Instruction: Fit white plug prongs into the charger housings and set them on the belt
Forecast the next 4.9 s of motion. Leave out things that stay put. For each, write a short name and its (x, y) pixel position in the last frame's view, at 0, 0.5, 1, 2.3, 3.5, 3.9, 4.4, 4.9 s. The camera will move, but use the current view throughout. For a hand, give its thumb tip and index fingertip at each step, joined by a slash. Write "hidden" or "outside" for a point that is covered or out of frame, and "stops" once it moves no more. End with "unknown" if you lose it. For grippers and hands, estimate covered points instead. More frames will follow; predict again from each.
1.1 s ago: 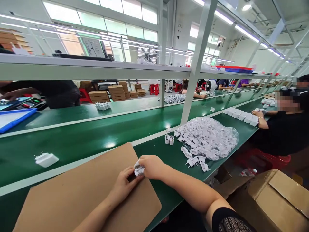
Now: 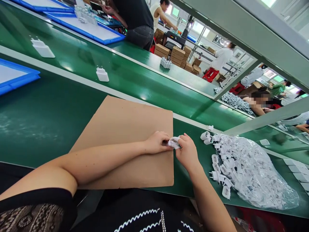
white charger housing: (170, 143) (179, 148) (163, 100) (114, 79) stops
white plug prong insert: (173, 141) (182, 147) (164, 99) (112, 75) stops
white charger housing: (204, 136) (204, 136) (204, 136) (170, 144) (167, 142) (167, 143) (166, 143) (158, 133)
white plug prong insert: hidden hidden hidden (192, 143) (172, 141) (172, 142) (168, 140) (158, 131)
left hand: (174, 148)/(171, 147) (174, 150)/(176, 142) (164, 104)/(162, 99) (171, 150)/(181, 139) (169, 148)/(167, 146) (169, 148)/(167, 147) (170, 148)/(168, 147) (171, 144)/(169, 136)
right hand: (179, 146)/(173, 144) (178, 145)/(181, 137) (214, 153)/(214, 148) (202, 150)/(201, 142) (175, 144)/(167, 141) (175, 144)/(168, 143) (173, 146)/(168, 142) (203, 168)/(211, 164)

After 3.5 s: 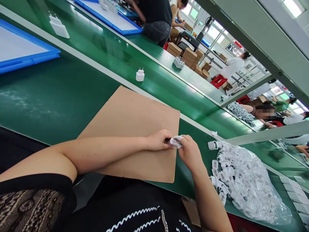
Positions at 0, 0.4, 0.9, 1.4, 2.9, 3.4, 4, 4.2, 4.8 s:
white charger housing: (170, 141) (170, 142) (168, 141) (161, 131) (143, 78) stops
white plug prong insert: (174, 140) (174, 142) (170, 139) (161, 129) (143, 75) stops
white charger housing: hidden hidden hidden (242, 143) (225, 134) (221, 129) (201, 157) (189, 152) (182, 147)
white plug prong insert: hidden hidden hidden hidden (221, 173) (218, 171) (246, 177) (230, 167) (203, 150)
left hand: (174, 147)/(172, 145) (174, 147)/(172, 146) (175, 148)/(173, 146) (176, 143)/(175, 135) (213, 138)/(215, 133) (213, 129)/(211, 126) (183, 151)/(185, 148) (177, 153)/(180, 144) (177, 153)/(178, 144)
right hand: (181, 144)/(174, 140) (181, 145)/(174, 143) (178, 146)/(174, 141) (203, 172)/(211, 170) (203, 168)/(201, 160) (198, 164)/(199, 158) (218, 165)/(215, 154) (206, 160)/(204, 151) (190, 144)/(191, 139)

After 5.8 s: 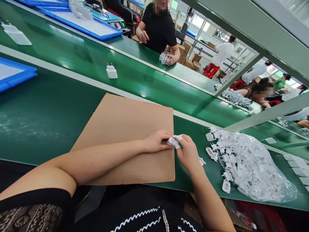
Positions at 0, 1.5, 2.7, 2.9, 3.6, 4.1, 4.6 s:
white charger housing: (170, 142) (153, 95) (129, 82) stops
white plug prong insert: (174, 140) (155, 93) (129, 78) stops
white charger housing: (210, 137) (210, 137) (210, 141) (203, 140) (176, 142) stops
white plug prong insert: hidden (199, 162) (199, 164) (203, 167) (189, 145) (177, 141) (177, 140)
left hand: (174, 147)/(174, 144) (166, 103)/(163, 98) (209, 143)/(211, 139) (204, 145)/(203, 140) (177, 148)/(176, 143) (177, 147)/(176, 142) (177, 146)/(173, 145)
right hand: (179, 145)/(172, 139) (197, 165)/(199, 157) (197, 168)/(200, 159) (202, 167)/(206, 160) (189, 148)/(190, 140) (184, 145)/(177, 137) (181, 143)/(175, 139)

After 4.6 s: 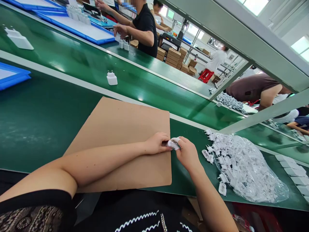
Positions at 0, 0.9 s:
white charger housing: (170, 144) (175, 149)
right hand: (178, 146)/(171, 142) (174, 152)/(175, 143)

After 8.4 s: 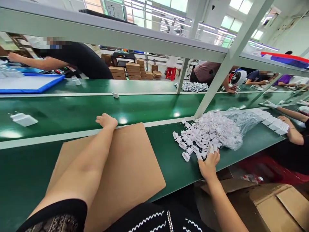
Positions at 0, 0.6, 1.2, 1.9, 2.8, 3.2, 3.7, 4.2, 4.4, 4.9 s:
white charger housing: hidden (146, 145) (143, 149) (142, 148) (140, 149) (140, 149) (142, 148) (147, 150) (139, 132) (126, 123)
white plug prong insert: (176, 135) (173, 134) (157, 137) (151, 143) (141, 147) (140, 147) (144, 146) (149, 148) (141, 131) (126, 121)
right hand: (199, 155)/(208, 145) (177, 135)/(173, 132) (159, 139)/(157, 138) (150, 142)/(154, 135) (147, 147)/(142, 145) (149, 146)/(143, 145) (149, 147)/(145, 147) (147, 150)/(147, 141) (147, 151)/(149, 140) (145, 149)/(146, 143)

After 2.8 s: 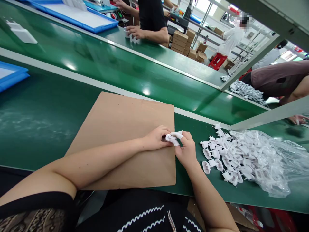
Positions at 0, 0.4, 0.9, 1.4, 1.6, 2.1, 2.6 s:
white charger housing: (168, 138) (167, 138) (170, 139) (173, 142) (171, 118) (161, 101) (154, 88)
white plug prong insert: (170, 137) (170, 137) (173, 138) (176, 141) (173, 117) (162, 99) (153, 83)
left hand: (174, 144)/(173, 141) (174, 144)/(173, 141) (175, 145)/(173, 142) (175, 146)/(174, 140) (175, 122)/(171, 115) unknown
right hand: (175, 139)/(171, 135) (176, 139)/(171, 134) (175, 139)/(171, 137) (171, 141)/(175, 132) (169, 140)/(175, 130) (165, 135)/(168, 129) (171, 140)/(176, 129)

